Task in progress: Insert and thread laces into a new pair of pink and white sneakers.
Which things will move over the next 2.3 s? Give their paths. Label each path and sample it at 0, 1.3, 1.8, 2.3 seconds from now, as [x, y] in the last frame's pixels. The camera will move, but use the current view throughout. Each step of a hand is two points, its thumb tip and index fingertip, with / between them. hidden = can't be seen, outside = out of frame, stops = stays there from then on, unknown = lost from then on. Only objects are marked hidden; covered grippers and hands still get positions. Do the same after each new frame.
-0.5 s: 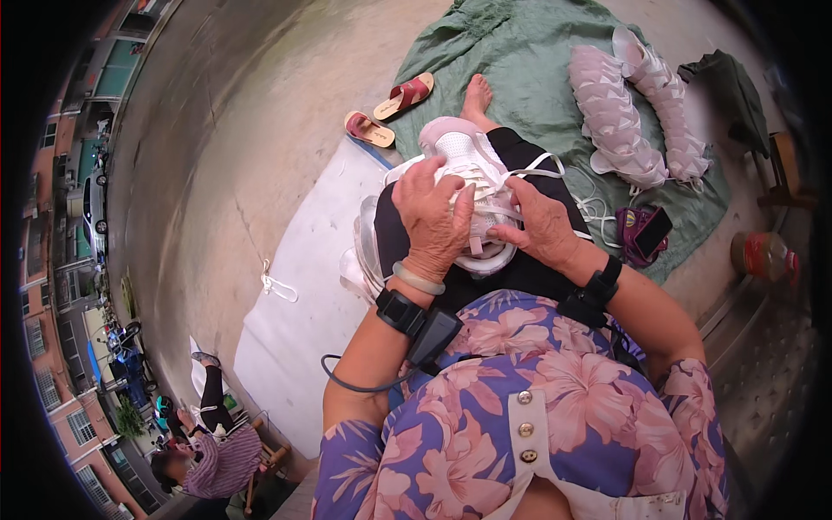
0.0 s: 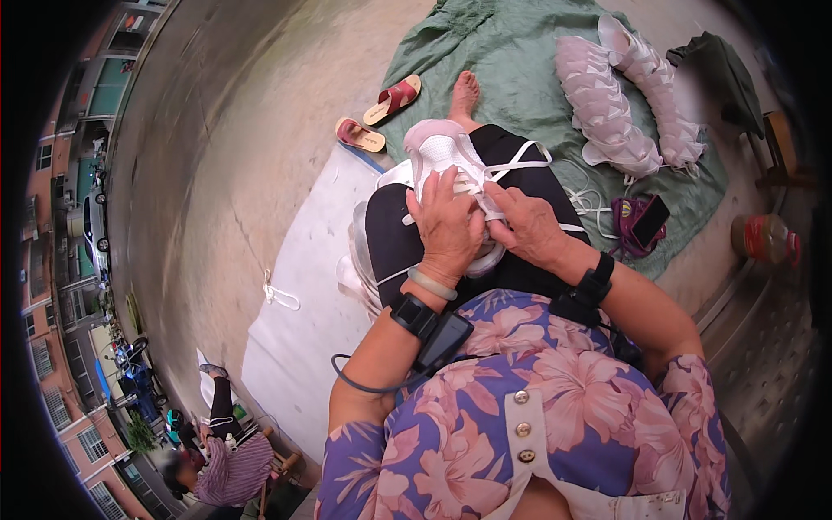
white shoelace: [478, 186] [452, 208] [460, 201] [464, 206]
left hand: [476, 211]/[473, 206] [369, 271]/[363, 261] [415, 204]/[418, 198] [431, 210]/[429, 198]
right hand: [494, 224]/[487, 189] [497, 224]/[503, 198] [507, 211]/[510, 186] [557, 213]/[565, 213]

